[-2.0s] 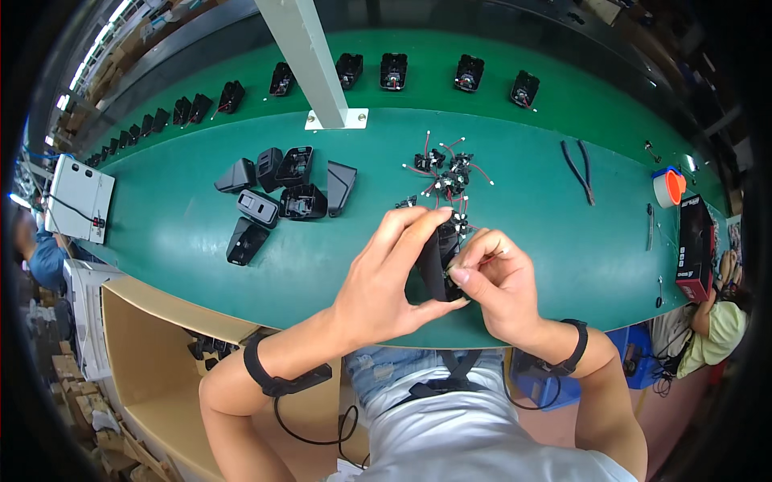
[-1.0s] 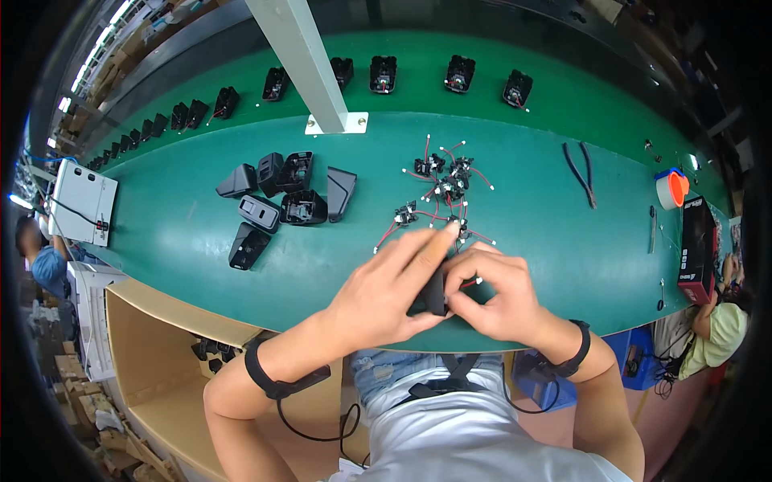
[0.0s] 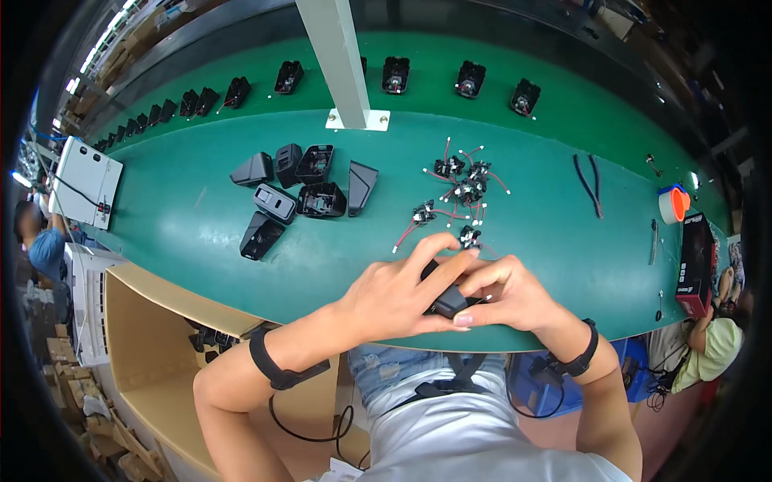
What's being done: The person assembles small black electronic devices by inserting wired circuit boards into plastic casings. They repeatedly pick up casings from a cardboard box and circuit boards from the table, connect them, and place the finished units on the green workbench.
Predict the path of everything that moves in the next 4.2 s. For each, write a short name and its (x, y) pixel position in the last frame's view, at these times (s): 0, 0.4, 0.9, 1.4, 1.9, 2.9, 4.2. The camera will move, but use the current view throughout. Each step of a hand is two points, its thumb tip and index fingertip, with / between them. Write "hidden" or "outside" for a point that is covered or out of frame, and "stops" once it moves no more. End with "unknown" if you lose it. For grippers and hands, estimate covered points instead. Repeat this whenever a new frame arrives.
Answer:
black plastic casing: (446, 293) (527, 138) (573, 121) (537, 106) stops
black plastic casing: (361, 187) (361, 187) (361, 187) (385, 225) (412, 240) (444, 254) (443, 272)
small wired circuit board: hidden hidden hidden (479, 168) (494, 189) (451, 272) hidden
left hand: (456, 321)/(463, 256) (378, 221)/(378, 153) (352, 225)/(362, 160) (384, 254)/(398, 194) (419, 265)/(416, 175) (447, 290)/(447, 205) (458, 306)/(448, 230)
right hand: (457, 321)/(449, 305) (528, 178)/(532, 152) (581, 134)/(571, 113) (484, 171)/(480, 157) (504, 194)/(495, 179) (458, 274)/(459, 263) (472, 280)/(455, 293)

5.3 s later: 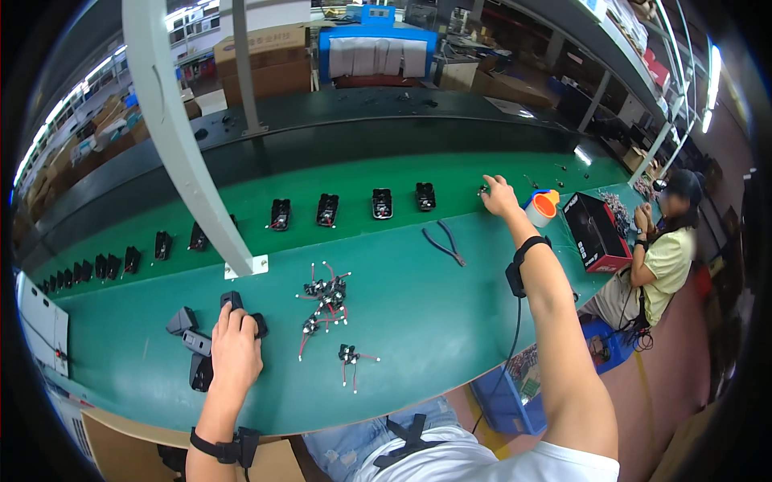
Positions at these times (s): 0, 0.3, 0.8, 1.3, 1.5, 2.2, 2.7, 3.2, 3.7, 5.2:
black plastic casing: (256, 324) (268, 321) (293, 333) (310, 332) (314, 340) (311, 357) (319, 360) (313, 359) (310, 343) (428, 198)
black plastic casing: (230, 301) (230, 301) (230, 301) (230, 301) (230, 301) (230, 301) (230, 301) (230, 301) (230, 301) (246, 312)
small wired circuit board: (482, 189) (478, 201) (463, 192) (343, 318) (332, 332) (338, 361) (328, 367) hidden hidden hidden
left hand: (255, 345)/(252, 328) (276, 338)/(267, 325) (302, 350)/(294, 331) (316, 367)/(319, 322) (327, 371)/(317, 329) (281, 321)/(326, 341) (283, 321)/(326, 340) (286, 323)/(329, 328) (304, 324)/(341, 335) (261, 336)/(246, 302)
right hand: (482, 195)/(485, 175) (484, 203)/(477, 188) (467, 190)/(462, 184) (350, 319)/(345, 314) (338, 333)/(331, 327) (343, 362)/(335, 351) (342, 373)/(331, 362) (337, 381)/(321, 364) (344, 369)/(331, 350) (435, 217)/(428, 204)

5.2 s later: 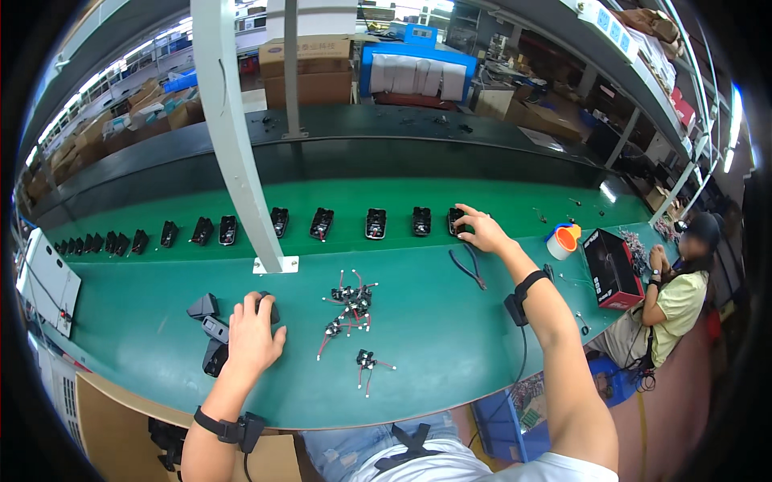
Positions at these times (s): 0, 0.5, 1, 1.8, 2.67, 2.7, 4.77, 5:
black plastic casing: (457, 221) (437, 224) stops
black plastic casing: (268, 308) (277, 325) (307, 331) (310, 339) (319, 339) (319, 338) (449, 208) (471, 219)
small wired circuit board: hidden (486, 227) (400, 284) (334, 343) (329, 350) (330, 350) hidden hidden
left hand: (280, 333)/(269, 299) (284, 340)/(272, 307) (291, 315)/(316, 312) (276, 312)/(338, 332) (285, 310)/(334, 328) (284, 310)/(333, 327) (303, 354)/(281, 319) (289, 362)/(274, 328)
right hand: (461, 239)/(456, 226) (491, 230)/(487, 225) (405, 286)/(405, 280) (356, 345)/(352, 340) (349, 360)/(343, 354) (348, 360)/(342, 354) (446, 235)/(447, 224) (467, 236)/(469, 226)

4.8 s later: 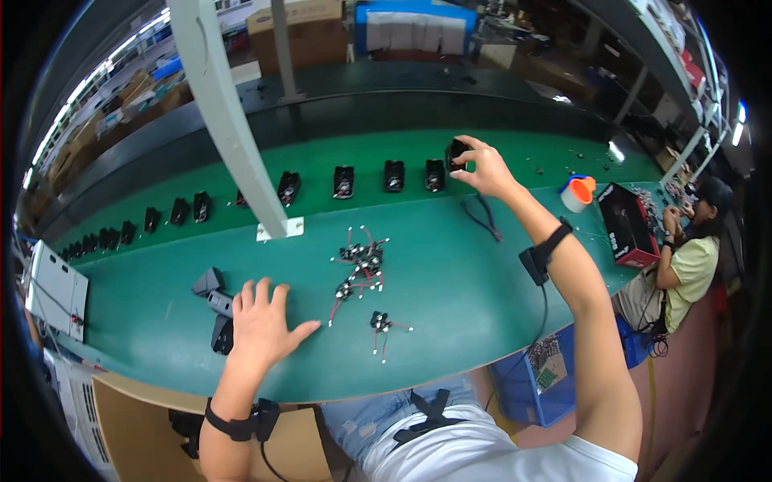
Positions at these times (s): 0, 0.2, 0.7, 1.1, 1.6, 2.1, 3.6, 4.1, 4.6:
black plastic casing: (457, 157) (487, 168) (467, 168) stops
black plastic casing: (262, 316) (262, 316) (262, 316) (282, 314) (338, 321) (363, 316) (364, 332) (377, 342) (385, 257)
small wired circuit board: (538, 170) (538, 170) (535, 166) (533, 163) (394, 256) (362, 306) (360, 330) hidden hidden
left hand: (312, 321)/(287, 286) (298, 331)/(280, 296) (296, 323)/(289, 284) (304, 314)/(296, 285) (353, 349)/(347, 284) (377, 351)/(356, 279) (371, 349)/(355, 290) (399, 363)/(356, 297) (369, 335)/(351, 298)
right hand: (456, 185)/(456, 174) (477, 187)/(479, 177) (517, 184)/(526, 166) (525, 173)/(527, 168) (400, 262)/(395, 257) (393, 304)/(383, 300) (381, 339)/(368, 329) (390, 347)/(375, 351) (405, 281)/(393, 271)

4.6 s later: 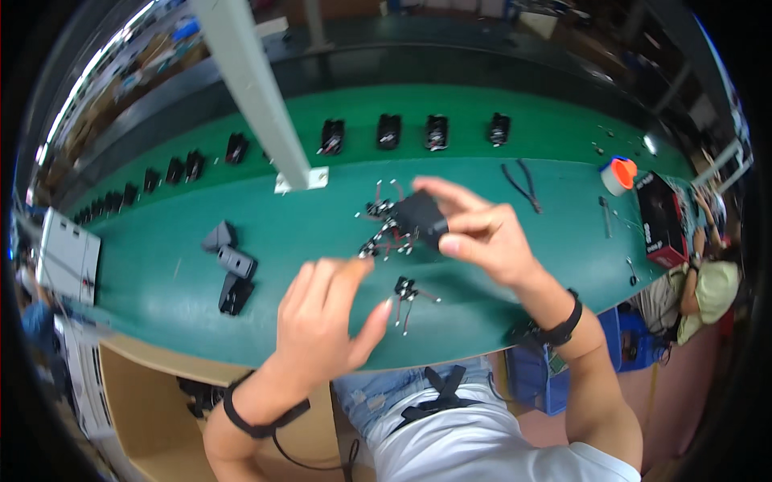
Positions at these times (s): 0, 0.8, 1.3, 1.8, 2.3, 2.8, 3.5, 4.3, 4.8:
black plastic casing: (420, 217) (526, 136) (513, 133) stops
black plastic casing: (235, 294) (235, 294) (235, 294) (262, 296) (390, 267) (393, 303) (386, 287) (380, 265) (552, 134)
small wired circuit board: (632, 134) (632, 134) (608, 141) (581, 149) (473, 238) (379, 282) (390, 300) hidden hidden
left hand: (394, 309)/(376, 264) (595, 436)/(639, 398) (230, 300)/(220, 272) (268, 298)/(263, 270) (414, 286)/(411, 244) (404, 332)/(400, 255) (401, 312)/(386, 240) (403, 304)/(369, 231) (286, 257)/(265, 217)
right hand: (442, 248)/(428, 235) (523, 152)/(528, 137) (577, 149)/(584, 134) (577, 151)/(575, 148) (449, 234)/(443, 221) (410, 276)/(410, 266) (407, 302)/(403, 293) (408, 297)/(397, 281) (547, 153)/(548, 141)

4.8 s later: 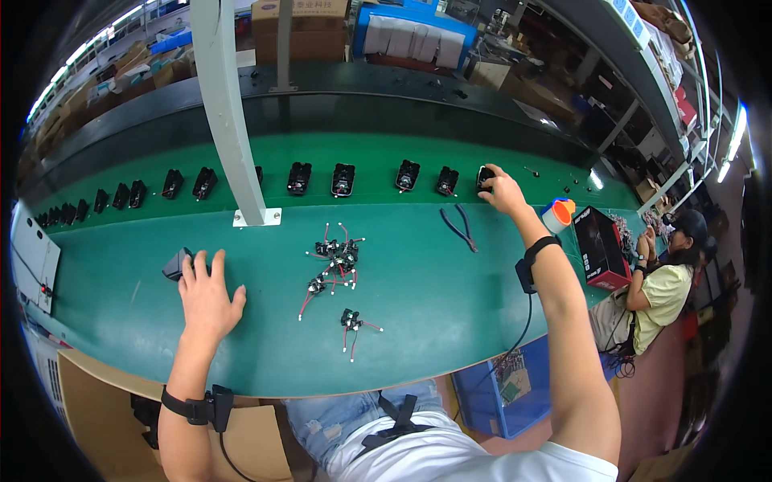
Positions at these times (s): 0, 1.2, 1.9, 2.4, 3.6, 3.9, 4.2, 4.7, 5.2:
black plastic casing: (486, 180) (468, 186) stops
black plastic casing: hidden (274, 299) (319, 314) (326, 307) (340, 304) (342, 309) (336, 307) (448, 189) (495, 190)
small wired circuit board: (351, 319) (345, 311) (365, 299) (361, 296) (352, 322) (354, 331) hidden hidden hidden
left hand: (235, 293)/(217, 253) (280, 314)/(277, 271) (303, 292)/(329, 299) (307, 304)/(324, 300) (354, 350)/(325, 288) (358, 353)/(332, 290) (343, 348)/(323, 281) (229, 270)/(212, 233) (205, 281)/(192, 246)
right hand: (482, 197)/(483, 187) (349, 294)/(342, 299) (361, 312)/(369, 296) (359, 305)/(373, 300) (364, 325)/(365, 317) (356, 333)/(356, 324) (354, 353)/(346, 338) (428, 227)/(430, 211) (485, 205)/(487, 199)

